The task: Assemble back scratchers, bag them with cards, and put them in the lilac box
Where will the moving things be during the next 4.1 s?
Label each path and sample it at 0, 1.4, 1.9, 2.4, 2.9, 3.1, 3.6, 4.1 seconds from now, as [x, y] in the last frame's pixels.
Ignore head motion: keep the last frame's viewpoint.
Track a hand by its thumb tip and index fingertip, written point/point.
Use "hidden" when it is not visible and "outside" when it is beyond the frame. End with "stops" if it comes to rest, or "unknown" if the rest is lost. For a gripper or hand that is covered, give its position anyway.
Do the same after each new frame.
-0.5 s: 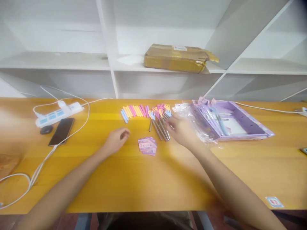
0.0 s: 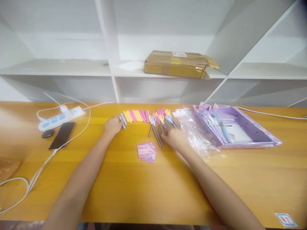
light blue handle sleeve: [122, 122] [130, 119] [130, 122] [132, 121] [134, 121] [135, 122] [132, 120] [129, 120]
metal scratcher rod with blue claw: [157, 132] [157, 132] [157, 131] [178, 114] [185, 106] [176, 108] [180, 108] [181, 111]
left hand: [123, 120]/[120, 121] [132, 120]/[130, 123] [134, 123]/[134, 124] [134, 122]/[137, 123] [135, 124]/[141, 121] [133, 123]/[140, 119] [132, 122]/[139, 116] [122, 123]/[141, 113]
right hand: [164, 133]/[167, 136] [166, 124]/[169, 126] [157, 132]/[159, 130] [178, 108]/[177, 115] [199, 97]/[189, 101] [191, 99]/[182, 102] [196, 98]/[186, 104] [194, 102]/[182, 108]

